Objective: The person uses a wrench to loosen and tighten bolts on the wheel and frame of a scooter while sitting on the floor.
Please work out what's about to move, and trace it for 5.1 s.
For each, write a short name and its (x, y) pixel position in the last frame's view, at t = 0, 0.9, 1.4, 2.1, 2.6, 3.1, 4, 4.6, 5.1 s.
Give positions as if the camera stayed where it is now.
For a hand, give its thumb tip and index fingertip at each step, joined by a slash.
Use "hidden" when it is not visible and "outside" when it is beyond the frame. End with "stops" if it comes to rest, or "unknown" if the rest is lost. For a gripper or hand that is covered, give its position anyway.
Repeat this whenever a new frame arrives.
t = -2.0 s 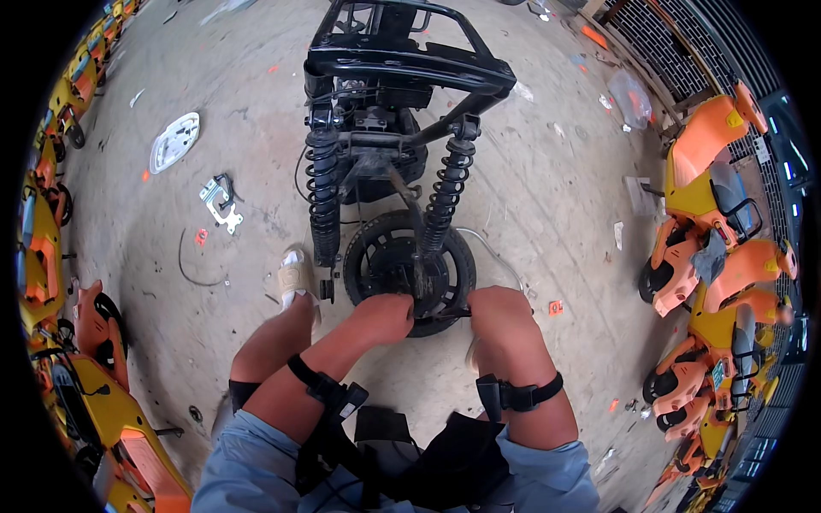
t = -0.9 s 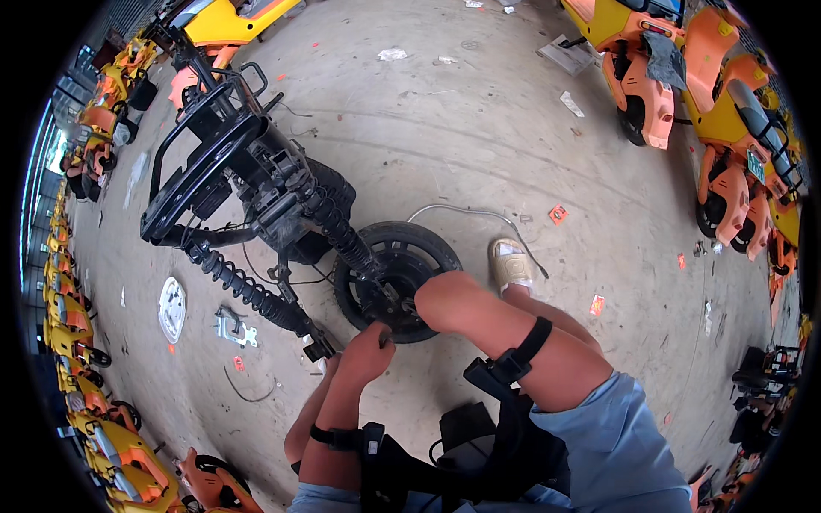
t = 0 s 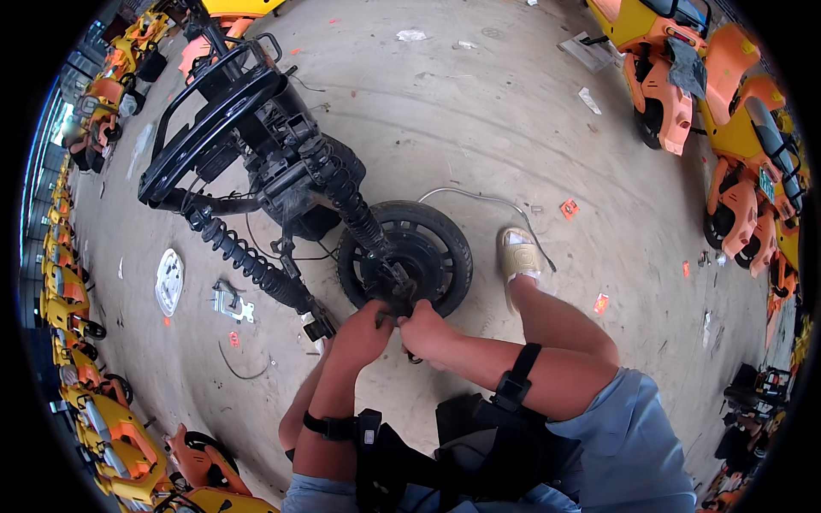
black-handled wrench: (409, 346) (425, 333) (420, 340) (438, 328) (429, 335) (425, 338) (382, 279) (394, 279) (409, 284)
left hand: (388, 321)/(385, 309) (383, 320)/(382, 308) (387, 321)/(383, 309) (402, 308)/(397, 301) (402, 315)/(396, 306) (392, 326)/(385, 320) (340, 252)/(353, 248) (362, 260)/(379, 252) (381, 279)/(372, 251)
right hand: (398, 320)/(409, 322) (417, 322)/(423, 313) (409, 326)/(417, 318) (415, 302)/(416, 301) (412, 301)/(412, 304) (405, 303)/(407, 305) (388, 293)/(399, 280) (402, 285)/(411, 275) (412, 288)/(420, 276)

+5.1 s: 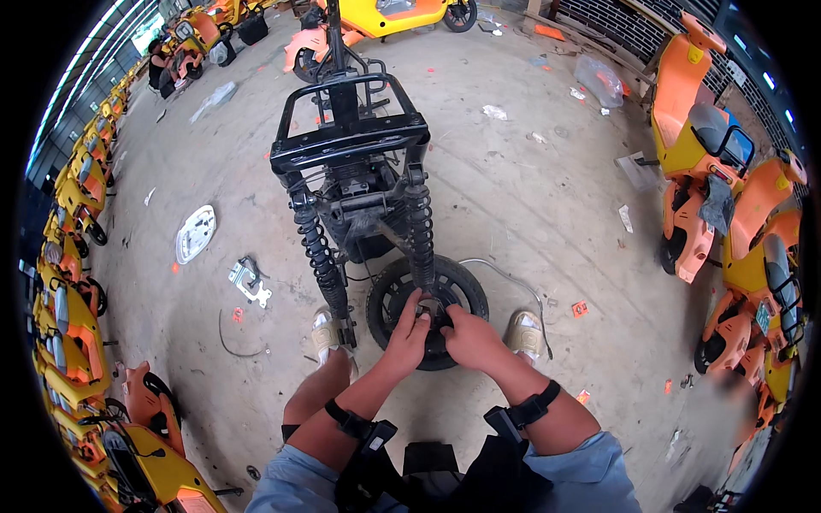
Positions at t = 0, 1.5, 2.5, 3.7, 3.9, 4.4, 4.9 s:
black-handled wrench: (444, 326) (452, 339) (465, 289) (454, 319) (455, 319) (456, 324) (478, 323)
black scooter frame: (355, 173) (355, 173) (372, 174) (373, 181) (373, 185) (369, 206) (365, 212)
left hand: (424, 314)/(422, 290) (419, 319)/(422, 335) (364, 138)/(336, 149) (373, 111)/(351, 126) (373, 119)/(353, 134) (365, 156)/(346, 172) (359, 182)/(341, 197)
right hand: (447, 330)/(454, 323) (446, 344)/(450, 327) (458, 300)/(460, 299) (453, 324)/(466, 317) (453, 327)/(466, 320) (457, 335)/(469, 327) (477, 333)/(487, 326)

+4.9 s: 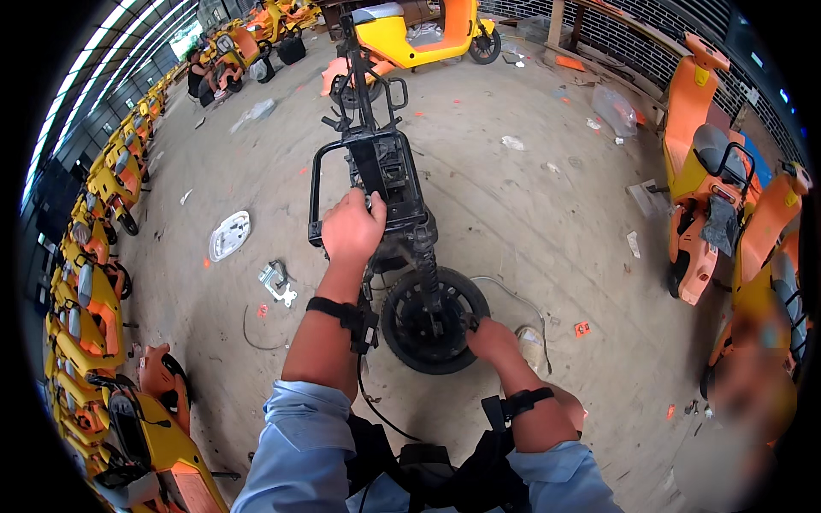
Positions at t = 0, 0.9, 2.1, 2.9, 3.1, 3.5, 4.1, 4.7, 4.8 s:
black-handled wrench: (473, 326) (457, 332) (476, 344) (474, 347) (474, 347) (473, 349) (469, 351) (468, 350) (462, 349)
black scooter frame: (382, 224) (386, 228) (393, 202) (396, 215) (392, 212) (392, 215) (386, 203) (384, 213) (380, 209)
left hand: (375, 196)/(361, 207) (377, 201)/(363, 215) (393, 174)/(377, 189) (398, 188)/(385, 203) (394, 185)/(381, 200) (393, 182)/(379, 197) (392, 171)/(375, 180) (387, 171)/(372, 193) (380, 168)/(364, 189)
right hand: (471, 333)/(482, 330) (460, 342)/(466, 342) (458, 342)/(457, 338) (464, 347)/(465, 346) (459, 346)/(460, 346) (454, 346)/(455, 345) (448, 346)/(448, 345) (444, 347)/(442, 346) (440, 349)/(439, 349)

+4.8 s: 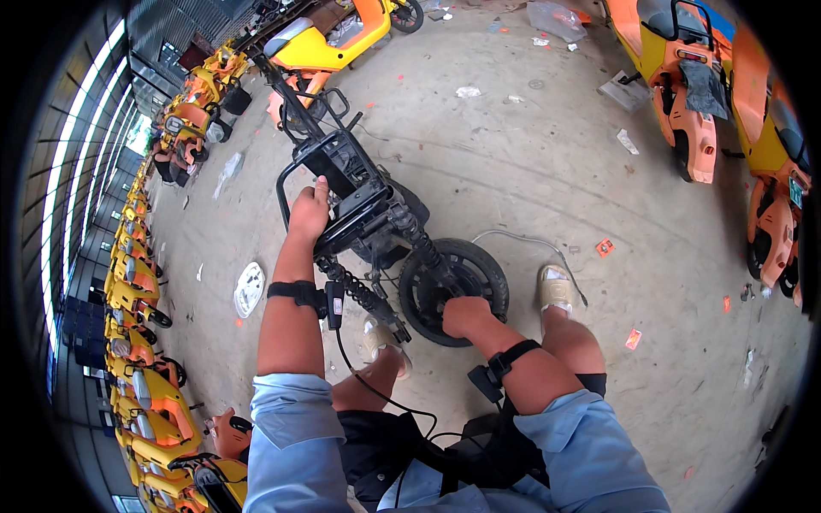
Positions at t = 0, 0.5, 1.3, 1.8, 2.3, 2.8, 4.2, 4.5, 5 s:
black-handled wrench: (477, 314) (484, 316) (495, 318) (470, 308) (471, 317) (476, 311) (489, 311) (491, 307) (495, 321)
black scooter frame: (355, 210) (354, 207) (358, 214) (353, 226) (348, 232) (350, 233) (345, 230) stops
left hand: (324, 177)/(324, 200) (297, 189)/(293, 206) (321, 191)/(313, 209) (330, 195)/(323, 211) stops
right hand: (454, 321)/(454, 321) (443, 334)/(440, 323) (472, 329)/(471, 328) (471, 318)/(479, 311) (468, 313)/(479, 307) (474, 309)/(484, 301) (480, 303)/(483, 308) (478, 298)/(485, 303) (477, 300)/(479, 308)

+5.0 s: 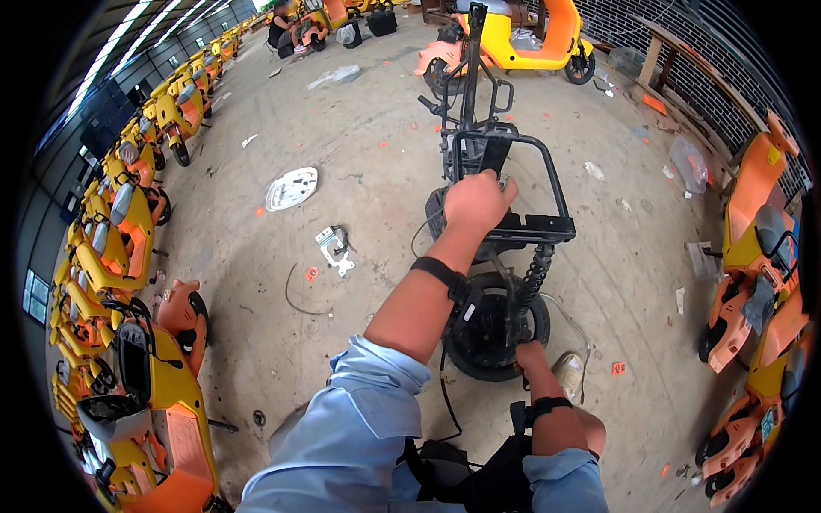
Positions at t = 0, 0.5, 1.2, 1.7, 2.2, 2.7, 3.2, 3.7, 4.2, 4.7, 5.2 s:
black-handled wrench: (523, 373) (523, 375) (522, 354) (522, 353) (540, 351) (545, 346) (551, 347) (541, 349) (552, 346) stops
right hand: (521, 348)/(517, 355) (522, 352)/(515, 356) (524, 354)/(523, 356) (524, 349)/(526, 347) stops

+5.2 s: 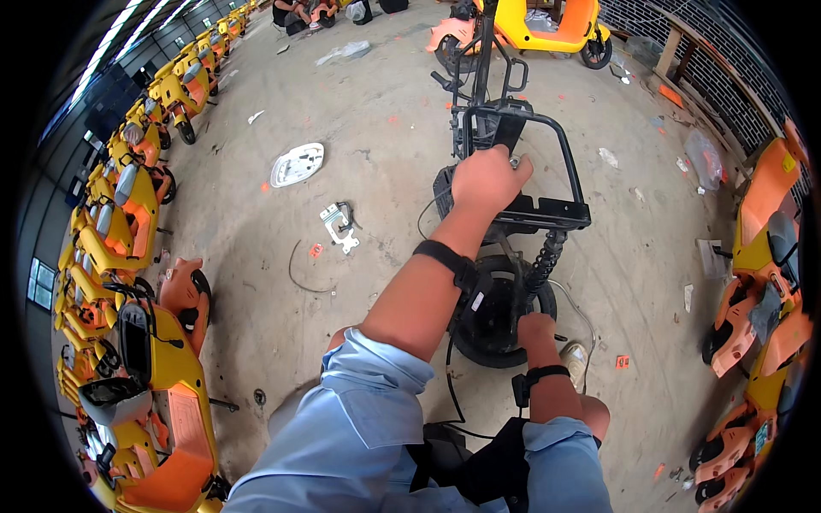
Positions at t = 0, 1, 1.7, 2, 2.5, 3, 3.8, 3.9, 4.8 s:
black scooter frame: (505, 206) (507, 208) (510, 208) (507, 207) (511, 203) (497, 204) (488, 197) (489, 198) (529, 200)
left hand: (527, 160)/(503, 171) (520, 159)/(495, 167) (525, 163)/(501, 169) (526, 163)/(504, 170) (530, 161)/(509, 168) (536, 161)/(516, 167) (544, 168)/(529, 176) (544, 169)/(529, 176) (553, 173)/(529, 173)
right hand: (526, 329)/(526, 329) (519, 319)/(519, 322) (520, 318)/(521, 321) (523, 320)/(522, 323) (526, 322)/(527, 324) (561, 340)/(562, 340) (567, 337)/(569, 338) (567, 337)/(569, 338) (563, 350)/(562, 350)

